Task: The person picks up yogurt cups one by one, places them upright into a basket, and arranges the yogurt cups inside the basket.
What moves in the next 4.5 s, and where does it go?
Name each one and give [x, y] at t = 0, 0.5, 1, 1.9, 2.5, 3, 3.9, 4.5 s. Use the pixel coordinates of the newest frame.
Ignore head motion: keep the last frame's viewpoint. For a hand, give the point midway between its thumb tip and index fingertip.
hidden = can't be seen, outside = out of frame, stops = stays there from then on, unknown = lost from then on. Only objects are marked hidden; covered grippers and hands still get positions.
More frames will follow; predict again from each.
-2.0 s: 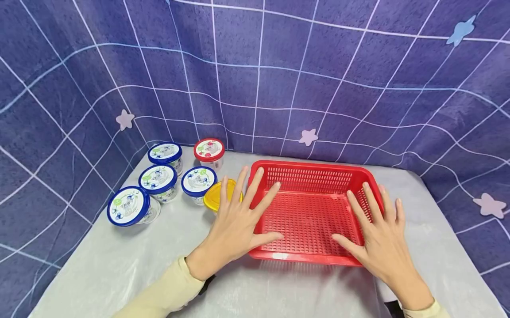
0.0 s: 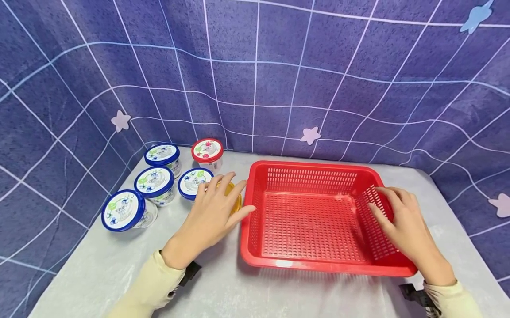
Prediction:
yogurt cup with yellow lid: [233, 200] [233, 200] [233, 204] [247, 196] [265, 189] [314, 188] [357, 183] [385, 181]
left hand: [245, 194] [233, 196] [234, 201] [231, 194] [228, 185] [234, 181] [247, 176] [258, 178]
right hand: [368, 197] [380, 200] [381, 203] stops

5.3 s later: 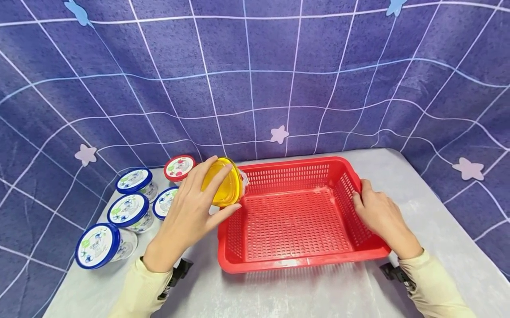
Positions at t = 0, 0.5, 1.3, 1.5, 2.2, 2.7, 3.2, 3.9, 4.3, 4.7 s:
yogurt cup with yellow lid: [224, 184] [233, 185] [244, 189] [246, 191] stops
left hand: [229, 187] [239, 188] [249, 192] [252, 193] [258, 194] [256, 191] [240, 196] [227, 203] [215, 198] [205, 193]

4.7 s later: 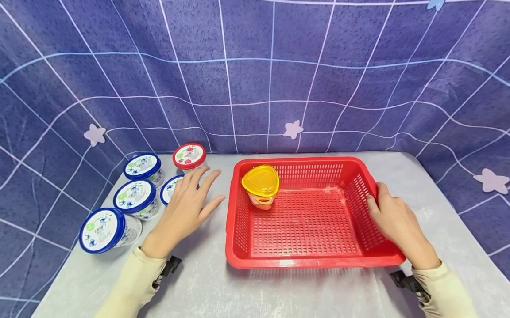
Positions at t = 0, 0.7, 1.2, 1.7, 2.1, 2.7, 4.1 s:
yogurt cup with blue-rimmed lid: [171, 192] [171, 192] [171, 192] [171, 192] [185, 192] [189, 191] [187, 187]
left hand: [217, 185] [207, 186] [202, 185] [197, 184] stops

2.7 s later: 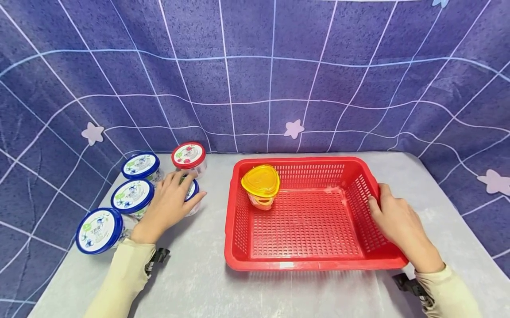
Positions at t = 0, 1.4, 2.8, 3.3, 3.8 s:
yogurt cup with blue-rimmed lid: [186, 191] [182, 186] [172, 185] hidden hidden
left hand: [196, 183] [196, 181] [205, 182] [208, 183] [210, 186]

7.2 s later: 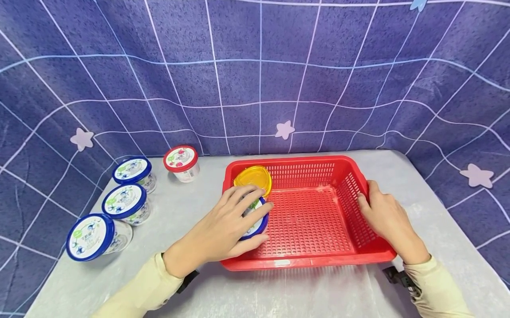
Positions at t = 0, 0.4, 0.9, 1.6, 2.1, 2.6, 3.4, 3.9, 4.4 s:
yogurt cup with blue-rimmed lid: [251, 217] [250, 218] [252, 221] [257, 226] stops
left hand: [266, 221] [265, 221] [266, 225] [270, 233] [271, 236] [267, 234] [250, 227] [234, 227] [217, 216]

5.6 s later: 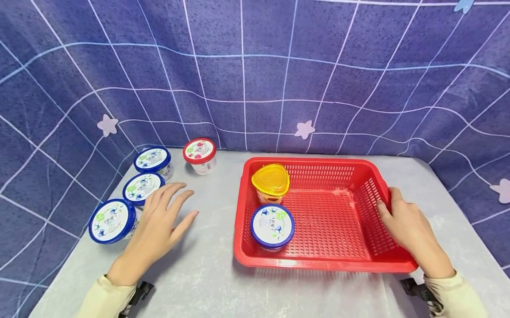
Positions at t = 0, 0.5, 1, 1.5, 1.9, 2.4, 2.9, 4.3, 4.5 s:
yogurt cup with blue-rimmed lid: [116, 221] [116, 221] [116, 221] [116, 221] [121, 216] [119, 217] [121, 216] [148, 213] [153, 212]
left hand: [189, 203] [168, 196] [152, 194] [133, 195] [126, 198] [122, 197] [121, 197] [155, 200] [161, 200]

